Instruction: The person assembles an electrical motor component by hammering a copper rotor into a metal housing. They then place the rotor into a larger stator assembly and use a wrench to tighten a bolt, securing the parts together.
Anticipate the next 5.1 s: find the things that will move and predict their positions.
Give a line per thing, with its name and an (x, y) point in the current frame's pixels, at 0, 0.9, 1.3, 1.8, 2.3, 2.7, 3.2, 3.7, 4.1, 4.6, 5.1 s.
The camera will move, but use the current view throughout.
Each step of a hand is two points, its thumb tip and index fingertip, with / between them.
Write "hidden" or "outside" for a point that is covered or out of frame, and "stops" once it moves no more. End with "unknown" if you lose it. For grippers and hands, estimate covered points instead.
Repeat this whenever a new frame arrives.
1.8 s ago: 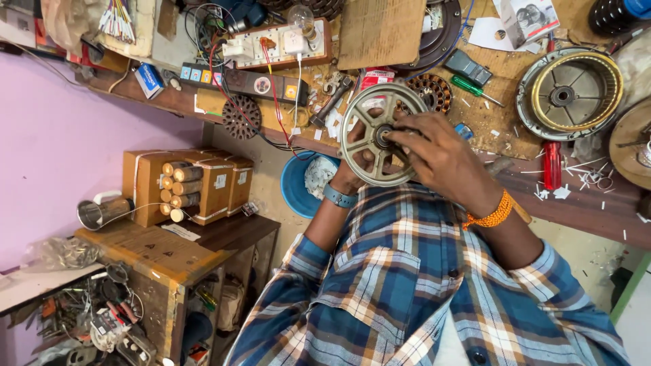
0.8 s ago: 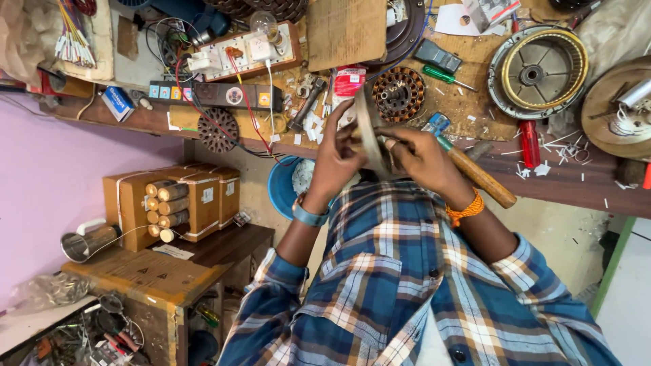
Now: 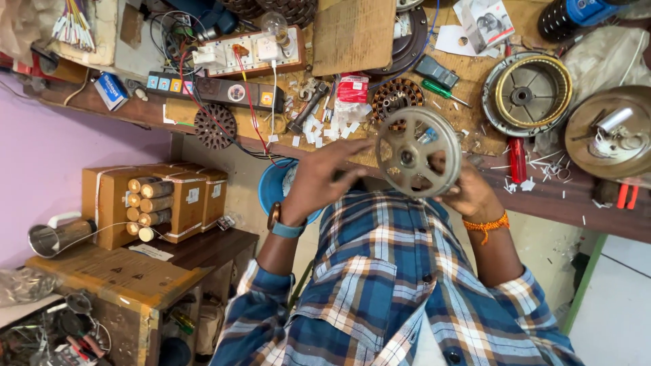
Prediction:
spoked metal end cover: (417, 153) (498, 120) (440, 134) (417, 127) (426, 138) (435, 138) (407, 133) (375, 127) (365, 121) (303, 123) (333, 144)
copper-wound motor core: (397, 100) (397, 100) (397, 100) (397, 100) (397, 100) (397, 100) (397, 100) (397, 100) (397, 100) (395, 103) (446, 100)
left hand: (367, 174)/(371, 144) (387, 200)/(401, 149) (429, 164)/(422, 107) (373, 120)/(380, 105) (379, 125)/(380, 104) (422, 160)/(423, 139) (408, 148)/(408, 133) (363, 143)/(389, 132) (352, 133)/(371, 124) (298, 139)/(298, 122) (338, 154)/(335, 140)
right hand: (444, 164)/(429, 163) (508, 150)/(498, 146) (450, 162)/(433, 139) (488, 150)/(483, 134) (465, 165)/(449, 149) (462, 166)/(454, 151) (445, 176)/(445, 154) (490, 166)/(469, 158) (499, 163)/(477, 158) (404, 116)/(409, 97) (478, 88)/(463, 85)

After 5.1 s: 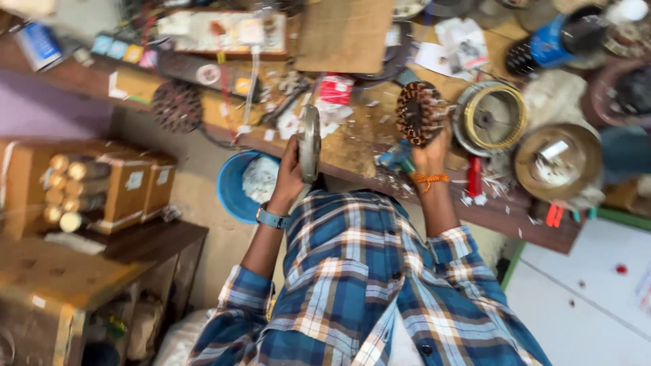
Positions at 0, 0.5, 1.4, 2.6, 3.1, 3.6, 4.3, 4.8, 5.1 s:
spoked metal end cover: (310, 142) (386, 114) stops
copper-wound motor core: (419, 113) (475, 168) (480, 173) (404, 173) (373, 130) (337, 138) (340, 151) (349, 155) (350, 161)
small piece of sandpaper: hidden hidden hidden hidden hidden (437, 178) (416, 167) (371, 157) (368, 151)
left hand: (312, 152)/(309, 137) (382, 120)/(384, 104) (455, 174)/(449, 169) (356, 212)/(403, 125) (363, 139)/(347, 107) (355, 157)/(315, 114) (358, 181)/(324, 124) (363, 184)/(334, 129) (358, 187)/(330, 133)
right hand: (447, 106)/(433, 100) (502, 171)/(491, 156) (525, 179)/(508, 170) (414, 158)/(396, 148) (446, 168)/(443, 169) (450, 178)/(456, 175) (414, 170)/(421, 156) (362, 153)/(369, 153) (359, 148)/(366, 148)

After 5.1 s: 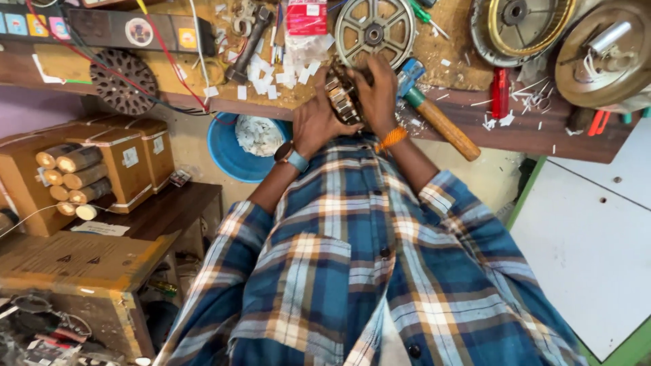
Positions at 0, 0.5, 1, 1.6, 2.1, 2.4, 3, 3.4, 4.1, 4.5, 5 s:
copper-wound motor core: (343, 96) (334, 88) (327, 82) (334, 67) (340, 80) (341, 86) (341, 79) (335, 71) (324, 67) (325, 75) (325, 70)
small piece of sandpaper: (363, 77) (357, 78) (350, 67) (357, 51) (367, 76) (356, 57) (369, 58) (356, 59) (349, 64) (347, 59) (347, 48)
left hand: (358, 124)/(313, 64) (355, 115)/(304, 61) (354, 107)/(299, 57) (357, 98)/(308, 39) (360, 110)/(315, 46) (358, 114)/(315, 49) (362, 106)/(315, 46) (361, 99)/(310, 41) (354, 80)/(301, 31) (330, 70)/(306, 53) (343, 72)/(312, 51)
right hand: (351, 77)/(360, 75) (345, 84)/(355, 80) (339, 71)/(348, 68) (344, 53)/(355, 48) (358, 72)/(366, 71) (343, 52)/(356, 43) (354, 50)/(365, 48) (351, 49)/(360, 46) (341, 61)/(352, 51) (339, 62)/(353, 56) (344, 48)/(350, 38)

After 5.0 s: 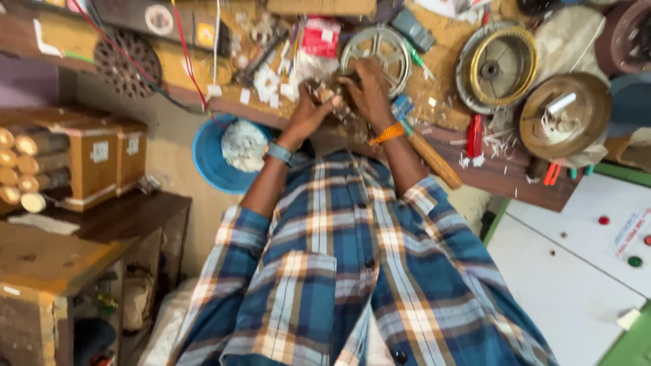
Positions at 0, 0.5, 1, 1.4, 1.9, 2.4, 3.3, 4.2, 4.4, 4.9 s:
spoked metal end cover: (375, 63) (375, 63) (375, 63) (413, 72) (499, 73) (499, 73) (435, 63) (548, 126) (511, 129) (514, 160)
copper-wound motor core: (323, 96) (313, 104) (298, 99) (307, 101) (323, 90) (335, 79) stops
motor housing with gold ring: (497, 67) (497, 67) (497, 67) (497, 67) (497, 67) (497, 67) (497, 67) (497, 67) (497, 67) (476, 68)
brown bowl-shaped metal cover: (565, 116) (565, 116) (565, 116) (565, 116) (565, 116) (537, 113) (492, 65) (516, 119) (508, 131) (512, 162)
small piece of sandpaper: (349, 77) (427, 65) (438, 67) (442, 65) (447, 62) (447, 62) (447, 62) (447, 62) (447, 62) hidden
left hand: (340, 100)/(314, 79) (330, 110)/(300, 79) (324, 112)/(270, 65) (325, 126)/(286, 67) (326, 121)/(312, 50) (344, 85)/(344, 22) (353, 65)/(348, 68) (492, 118)/(483, 108) (470, 91)/(472, 78) (447, 47)/(438, 22)
right hand: (344, 79)/(351, 71) (413, 55)/(418, 55) (393, 77)/(415, 66) (425, 87)/(445, 80) (534, 140)/(541, 137) (539, 137)/(549, 132) (503, 99)/(517, 78) (518, 157)/(535, 143) (510, 166)/(528, 156) (519, 193)/(536, 183)

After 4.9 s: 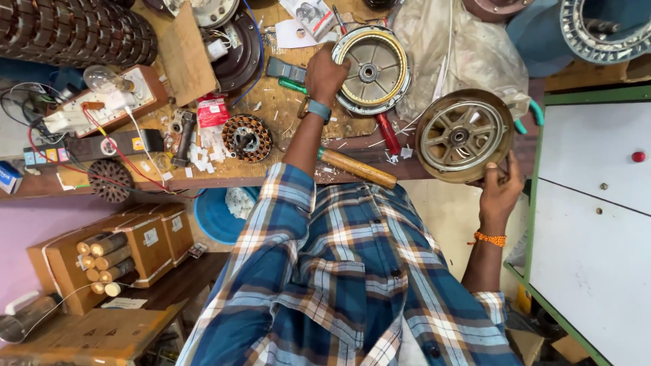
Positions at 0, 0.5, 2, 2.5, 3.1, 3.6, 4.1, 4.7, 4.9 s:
spoked metal end cover: (460, 135) (433, 113) (299, 112) (299, 112) (299, 112) (299, 112) hidden hidden hidden
motor housing with gold ring: (370, 70) (307, 86) (217, 124) (269, 143) (334, 106) (379, 96) (335, 96) (333, 90) (335, 86)
brown bowl-shaped metal cover: (465, 136) (439, 112) (341, 96) (341, 96) (341, 96) (341, 96) (344, 102) (342, 96) (346, 95)
left hand: (350, 60)/(335, 42) (292, 77)/(275, 67) (245, 128)/(221, 132) (268, 135)/(256, 133) (347, 91)/(326, 68) (303, 114)/(300, 103) (335, 89)/(304, 64) (343, 76)/(315, 43) (341, 66)/(312, 39)
right hand: (491, 164)/(508, 147) (470, 136)/(478, 117) (291, 144)/(284, 140) (384, 134)/(378, 115) (404, 131)/(392, 96) (413, 90)/(442, 64) (358, 71)/(371, 38) (356, 47)/(358, 22) (365, 36)/(365, 17)

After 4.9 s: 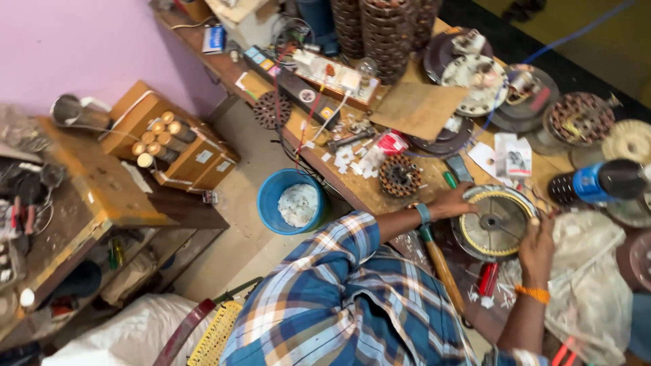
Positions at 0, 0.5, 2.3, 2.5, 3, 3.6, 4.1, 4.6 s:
motor housing with gold ring: (494, 222) (391, 196) hidden hidden hidden hidden hidden hidden
brown bowl-shaped metal cover: (488, 232) (404, 203) hidden hidden hidden hidden hidden hidden
left hand: (490, 210)/(481, 175) (349, 212)/(356, 195) (230, 14)/outside (292, 118)/(302, 100) (401, 198)/(413, 176) (392, 198)/(403, 177) (356, 197)/(359, 188) (345, 187)/(348, 179)
right hand: (534, 213)/(540, 203) (556, 262)/(528, 238) (513, 231)/(519, 223) (512, 222)/(516, 213) (510, 258)/(502, 254) (484, 194)/(489, 185) (495, 170)/(501, 169) (388, 203)/(386, 206)

